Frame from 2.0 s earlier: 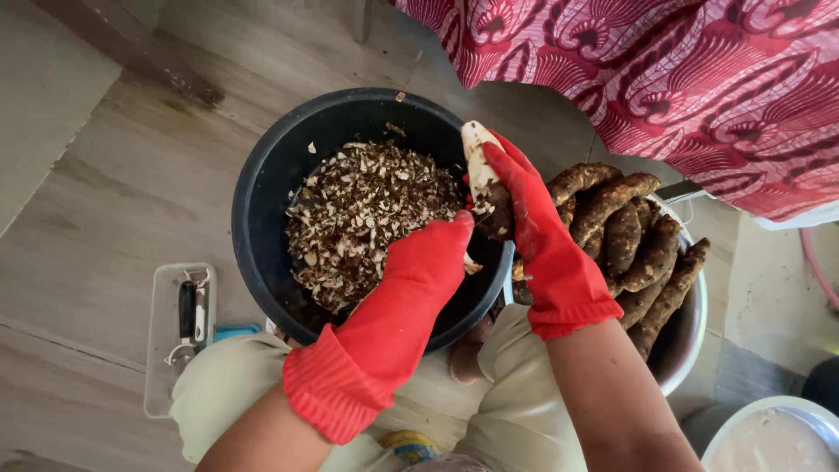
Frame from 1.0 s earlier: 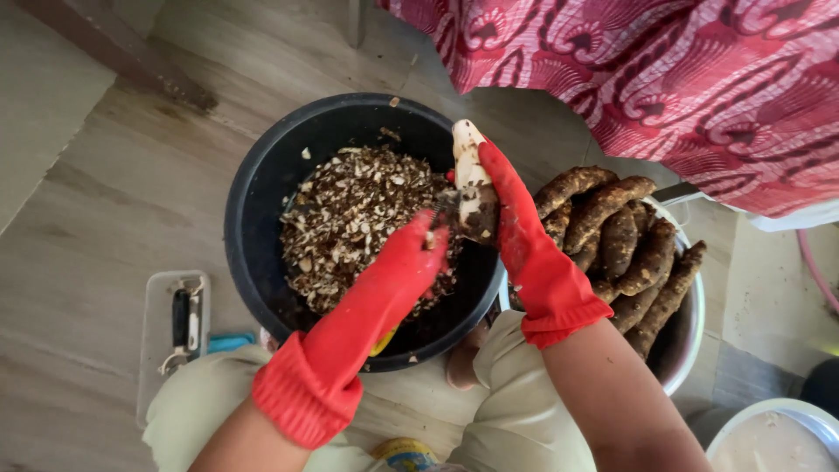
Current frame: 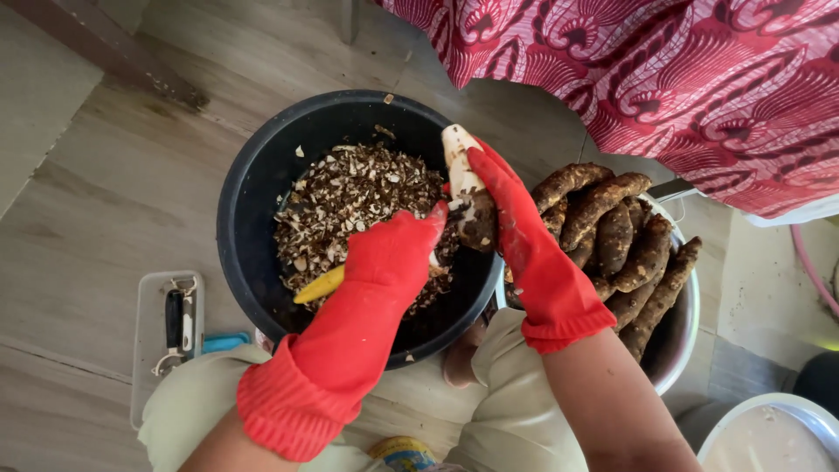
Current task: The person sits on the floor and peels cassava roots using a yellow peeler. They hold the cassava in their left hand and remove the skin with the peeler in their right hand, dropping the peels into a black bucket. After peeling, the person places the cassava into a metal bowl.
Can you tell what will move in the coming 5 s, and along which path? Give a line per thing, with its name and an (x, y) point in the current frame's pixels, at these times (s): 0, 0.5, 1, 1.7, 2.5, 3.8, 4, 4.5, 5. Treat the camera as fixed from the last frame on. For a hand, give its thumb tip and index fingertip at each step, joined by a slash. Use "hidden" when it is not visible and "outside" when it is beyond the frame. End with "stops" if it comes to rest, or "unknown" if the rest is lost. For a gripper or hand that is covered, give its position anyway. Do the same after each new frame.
partly peeled cassava root: (467, 187) (460, 188) (471, 182) (468, 186) (480, 164) (479, 167) (474, 173) (478, 173) (484, 167)
yellow-handled peeler: (334, 279) (327, 283) (432, 240) (438, 253) (428, 210) (451, 218) (447, 242) (459, 230) (459, 211)
left hand: (440, 225)/(424, 210) (430, 240)/(427, 210) (436, 240)/(435, 203) (435, 256)/(438, 195) (440, 215)/(438, 190) (482, 210)/(467, 190) (467, 249)/(455, 202) (486, 240)/(467, 204) (482, 208)/(463, 192)
right hand: (467, 145)/(463, 139) (459, 152)/(454, 144) (485, 140)/(454, 164) (479, 148)/(452, 175) (514, 128)/(463, 146) (509, 131)/(456, 150) (499, 128)/(451, 157) (498, 137)/(457, 162) (508, 148)/(498, 152)

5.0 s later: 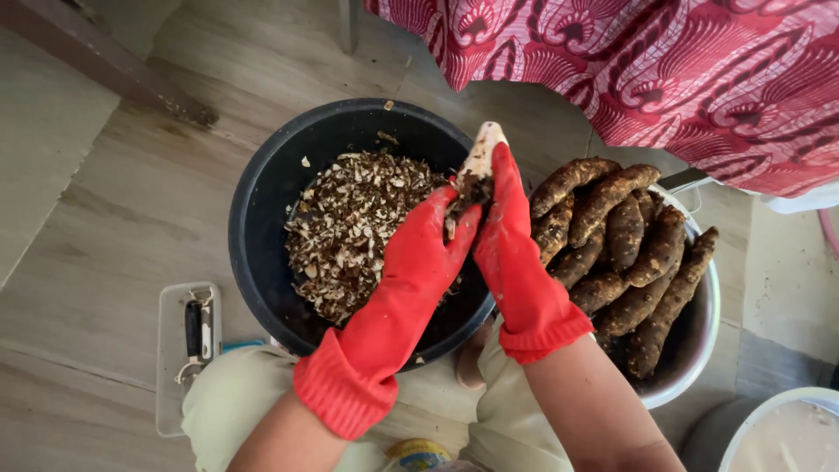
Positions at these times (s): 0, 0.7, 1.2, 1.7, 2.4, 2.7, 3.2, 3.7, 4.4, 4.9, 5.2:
partly peeled cassava root: (478, 168) (493, 157) (490, 171) (491, 162) (494, 156) (497, 158) (465, 153) (403, 206) (431, 224) (432, 235) (442, 237)
yellow-handled peeler: (456, 212) (449, 236) (461, 235) (457, 205) (432, 217) (434, 213) (401, 240) (335, 216) (395, 210) (385, 195) (395, 210)
left hand: (478, 209)/(460, 193) (473, 249)/(456, 193) (486, 246)/(462, 195) (477, 210)/(453, 204) (455, 212)/(435, 189) (454, 212)/(439, 190) (391, 176)/(398, 182) (320, 146)/(328, 150) (417, 223)/(385, 169) (405, 198)/(397, 161) (421, 218)/(412, 176)
right hand: (500, 148)/(493, 152) (520, 127)/(476, 138) (499, 190)/(508, 142) (478, 199)/(510, 151) (519, 140)/(473, 146) (514, 145)/(518, 135) (525, 142)/(479, 119) (420, 201)/(396, 185) (393, 272)/(389, 195) (387, 277)/(386, 199) (400, 290)/(396, 201)

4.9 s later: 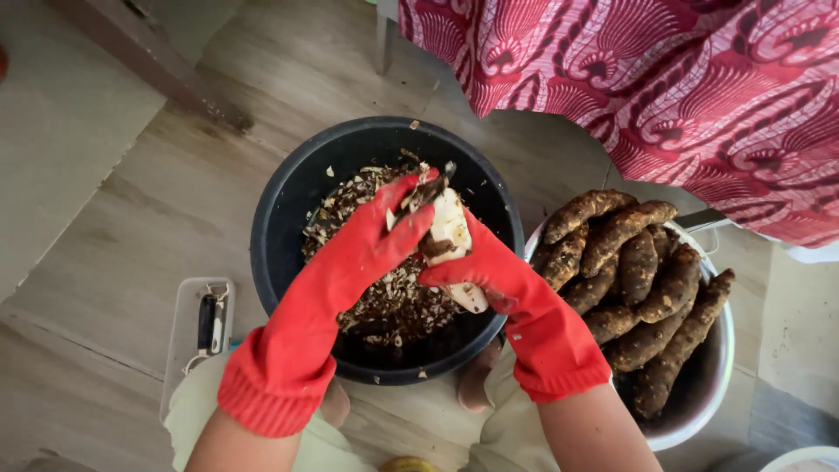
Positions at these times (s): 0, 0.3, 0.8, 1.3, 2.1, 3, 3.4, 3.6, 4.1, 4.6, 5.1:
partly peeled cassava root: (452, 245) (462, 249) (464, 234) (473, 217) (459, 230) (477, 225) (473, 232) (469, 234) (454, 241) (477, 246) (470, 247)
yellow-handled peeler: (413, 202) (421, 217) (417, 201) (446, 235) (431, 185) (445, 237) (451, 236) (446, 216) (426, 198) (436, 230) (400, 275)
left hand: (434, 205)/(426, 172) (446, 226)/(439, 188) (440, 200)/(442, 172) (464, 254)/(439, 198) (445, 184)/(430, 170) (459, 246)/(441, 195) (467, 243)/(438, 204) (459, 227)/(430, 202) (438, 199)/(419, 196) (461, 236)/(439, 185) (442, 184)/(446, 183)
right hand: (407, 280)/(412, 207) (417, 295)/(420, 211) (488, 193)/(432, 201) (495, 170)/(457, 179) (488, 183)/(450, 207) (467, 171)/(447, 210) (465, 185)/(451, 208) (477, 182)/(461, 198) (457, 182)/(438, 221) (481, 191)/(449, 230) (480, 199)/(443, 220)

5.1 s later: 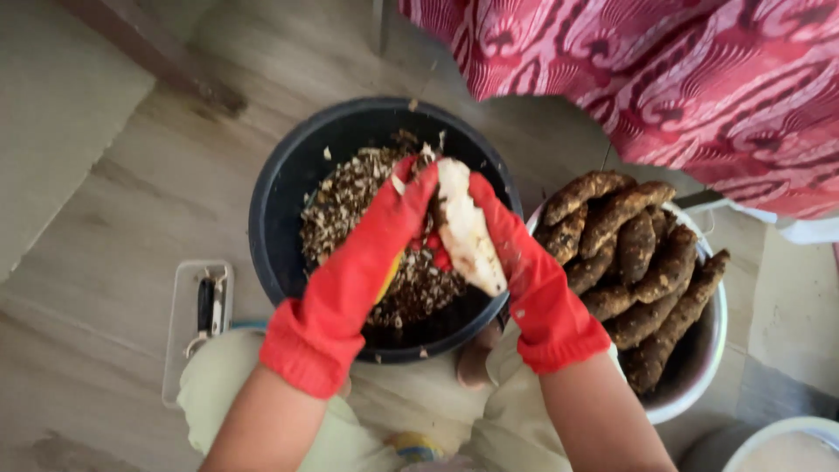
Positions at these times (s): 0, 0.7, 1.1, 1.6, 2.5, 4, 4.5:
partly peeled cassava root: (467, 228) (471, 231) (473, 218) (480, 212) (471, 221) (483, 221) (481, 210)
yellow-handled peeler: (397, 257) (428, 196) (430, 180) (456, 215) (450, 194) (431, 222) (435, 200)
left hand: (439, 163)/(442, 163) (450, 199)/(435, 162) (452, 182)/(447, 159) (487, 225)/(454, 172) (466, 199)/(439, 173) (438, 243)/(433, 189) (455, 204)/(447, 183)
right hand: (477, 179)/(439, 202) (481, 193)/(439, 215) (481, 170)/(444, 180) (454, 197)/(452, 173) (474, 168)/(447, 189) (488, 175)/(448, 163) (503, 216)/(486, 173)

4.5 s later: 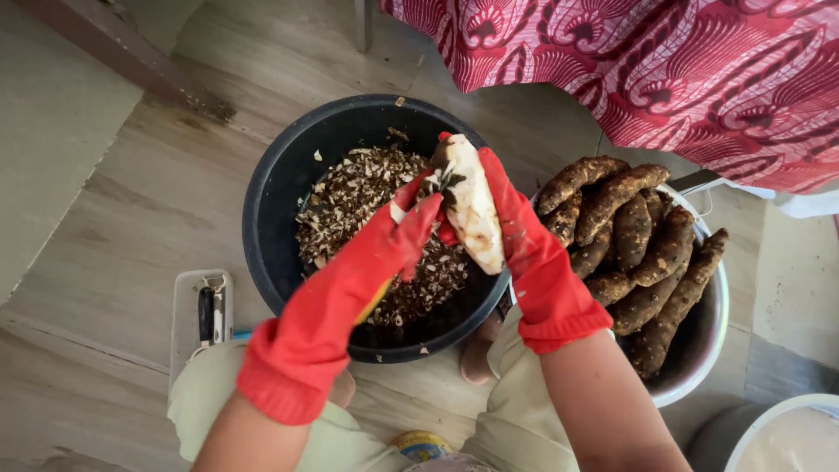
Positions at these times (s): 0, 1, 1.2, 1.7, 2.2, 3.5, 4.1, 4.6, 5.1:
partly peeled cassava root: (472, 203) (486, 202) (485, 198) (479, 206) (477, 197) (446, 163) (477, 161) (476, 170) (475, 182)
yellow-handled peeler: (422, 195) (446, 214) (440, 197) (425, 211) (411, 269) (375, 221) (436, 248) (455, 250) (452, 251)
left hand: (441, 198)/(434, 178) (462, 216)/(449, 187) (456, 207)/(443, 197) (435, 222)/(440, 201) (442, 195)/(455, 201) (384, 167)/(382, 186) (436, 264)/(443, 221) (439, 256)/(444, 217) (439, 268)/(455, 212)
right hand: (493, 207)/(475, 166) (489, 156)/(466, 142) (494, 144)/(460, 133) (470, 163)/(449, 144) (489, 153)/(453, 157) (530, 146)/(472, 149) (497, 133)/(453, 159) (485, 136)/(454, 174) (479, 146)/(456, 174)

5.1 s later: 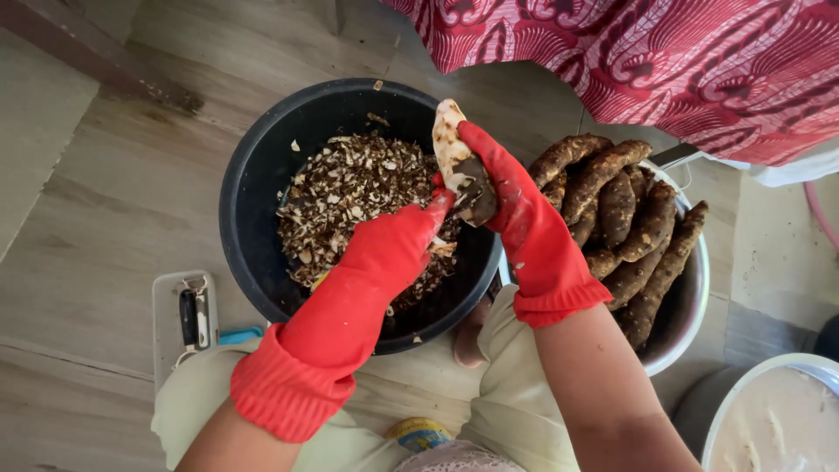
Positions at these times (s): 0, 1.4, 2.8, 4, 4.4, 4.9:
partly peeled cassava root: (461, 164) (468, 146) (474, 143) (461, 160) (457, 163) (464, 152)
yellow-handled peeler: (440, 236) (441, 209) (441, 201) (418, 170) (436, 190) (440, 210)
left hand: (429, 254)/(441, 196) (443, 228)/(437, 191) (459, 206)/(440, 161) (448, 170)/(433, 142) (457, 198)/(445, 149) (461, 219)/(439, 153)
right hand: (464, 126)/(441, 156) (480, 105)/(449, 142) (501, 100)/(450, 134) (500, 145)/(468, 129) (479, 141)/(451, 130) (477, 113)/(455, 128)

